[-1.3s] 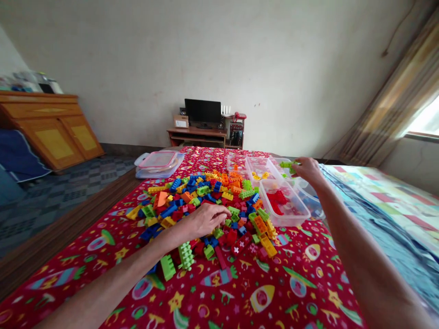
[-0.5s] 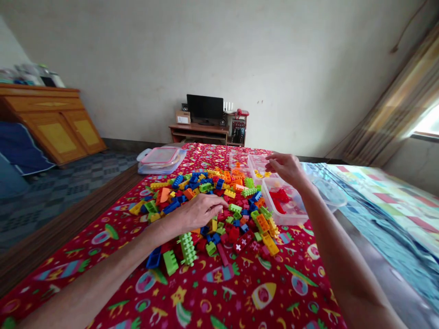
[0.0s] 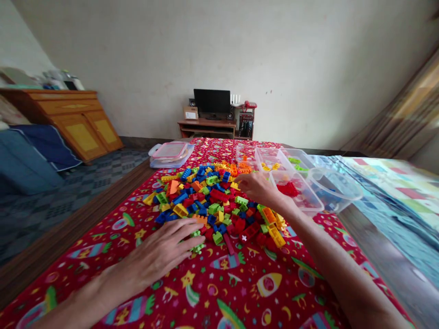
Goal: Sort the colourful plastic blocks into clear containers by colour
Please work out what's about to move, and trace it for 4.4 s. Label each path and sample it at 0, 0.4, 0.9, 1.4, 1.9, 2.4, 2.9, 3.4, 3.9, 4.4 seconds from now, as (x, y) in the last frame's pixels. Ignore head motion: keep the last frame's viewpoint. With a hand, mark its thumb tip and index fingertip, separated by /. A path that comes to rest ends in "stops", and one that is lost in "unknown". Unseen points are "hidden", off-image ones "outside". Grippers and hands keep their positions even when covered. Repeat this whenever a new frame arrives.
long green block: (197, 242) (208, 217) (220, 191) (225, 190) (229, 191) (232, 187) (235, 183) (235, 187) (253, 171) (302, 152)
left hand: (186, 248)/(203, 243) (215, 205)/(216, 205) (230, 193)/(232, 186) (225, 194)/(226, 184) (224, 196)/(229, 184) (215, 209)/(211, 207) (222, 193)/(221, 192) (223, 192)/(222, 193) (224, 186)/(225, 191) (222, 185)/(223, 191)
right hand: (243, 187)/(235, 187) (243, 193)/(238, 198) (240, 203)/(243, 205) (238, 207)/(240, 206) (232, 197)/(229, 188) (247, 178)/(247, 178) (240, 185)/(241, 187) (228, 195)/(231, 190) (248, 178)/(250, 174) (302, 152)/(305, 152)

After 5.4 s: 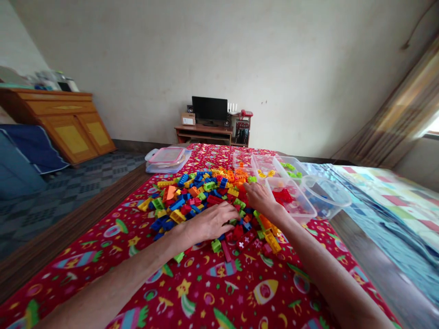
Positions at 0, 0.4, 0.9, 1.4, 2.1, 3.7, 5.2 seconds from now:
handful of small green blocks: hidden hidden (241, 205) (237, 202) (231, 204) (290, 169) (290, 169)
left hand: (233, 228)/(238, 223) (221, 216)/(224, 213) (220, 214)/(221, 213) (220, 223)/(222, 221) (224, 202)/(232, 192) (248, 233)/(258, 223) (223, 203)/(227, 205)
right hand: (250, 194)/(243, 190) (242, 204)/(238, 205) (239, 211)/(237, 208) (232, 206)/(231, 202) (223, 204)/(229, 209) unknown

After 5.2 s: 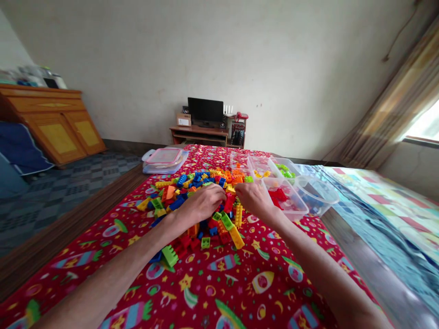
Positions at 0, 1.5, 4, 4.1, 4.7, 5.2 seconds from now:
lime green studded blocks: (227, 220) (231, 196) (287, 170) stops
small blue block: hidden hidden hidden hidden (261, 225) (270, 235)
left hand: (222, 202)/(225, 203) (226, 194)/(226, 186) (222, 197)/(226, 197) (222, 197)/(227, 198) (227, 207)/(231, 205) (226, 207)/(233, 204)
right hand: (239, 193)/(238, 198) (234, 189)/(231, 188) (264, 169)/(260, 170) (253, 181)/(248, 181) (238, 198)/(237, 194) (238, 206)/(232, 199)

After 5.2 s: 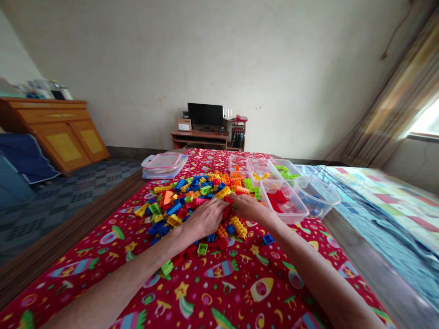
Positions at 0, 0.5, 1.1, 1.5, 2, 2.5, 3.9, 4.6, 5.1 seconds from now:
cluster of green blocks: hidden hidden hidden hidden hidden hidden (216, 196) (218, 201) (224, 204)
left hand: (223, 211)/(231, 207) (222, 213)/(231, 206) (222, 213)/(232, 206) (221, 213)/(232, 205) (218, 207)/(226, 206) (218, 204)/(226, 200) (214, 190)/(214, 193) (220, 205)/(222, 199) (220, 208)/(227, 199)
right hand: (236, 210)/(230, 202) (240, 211)/(232, 207) (247, 213)/(241, 215) (237, 211)/(237, 213) (232, 210)/(235, 208) (232, 213)/(229, 208) (228, 205)/(230, 201) (229, 212)/(228, 207) (228, 212)/(225, 208)

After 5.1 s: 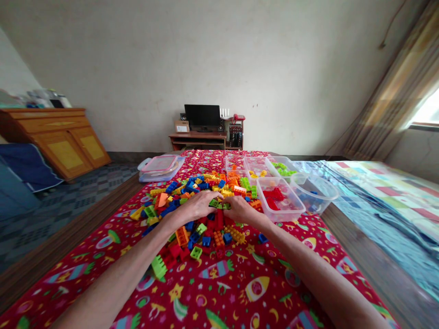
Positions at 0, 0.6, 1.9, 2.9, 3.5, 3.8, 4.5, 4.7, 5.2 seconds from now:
cluster of green blocks: (219, 204) (222, 194) (244, 182) (282, 170) stops
left hand: (216, 208)/(223, 199) (216, 195)/(225, 178) (214, 194)/(222, 191) (211, 194)/(221, 192) (204, 198)/(214, 198) (208, 202)/(215, 202) (201, 211)/(205, 211) (200, 207)/(203, 203) (211, 222)/(212, 217)
right hand: (224, 212)/(221, 208) (221, 198)/(222, 201) (236, 185)/(245, 192) (266, 155)/(265, 153) (212, 227)/(210, 216) (211, 223)/(204, 219) (225, 222)/(217, 213) (229, 227)/(214, 217) (231, 222)/(220, 223)

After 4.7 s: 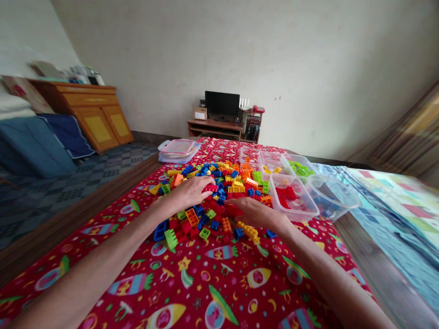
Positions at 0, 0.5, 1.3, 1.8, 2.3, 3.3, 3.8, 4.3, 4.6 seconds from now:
bunch of red blocks: (232, 210) (231, 209) (224, 209) (278, 169) (292, 176) (285, 193) stops
pile of mixed colourful blocks: (209, 205) (209, 205) (209, 205) (209, 205) (209, 205) (205, 199) (206, 196) (212, 202) (210, 204)
left hand: (211, 192)/(214, 189) (220, 208)/(222, 203) (233, 198)/(223, 175) unknown
right hand: (237, 216)/(223, 204) (240, 211)/(229, 210) (230, 212)/(216, 201) (280, 172)/(277, 165) (294, 178)/(294, 178) (216, 222)/(210, 208) (222, 215)/(216, 213) (245, 191)/(237, 186) (226, 203)/(222, 207)

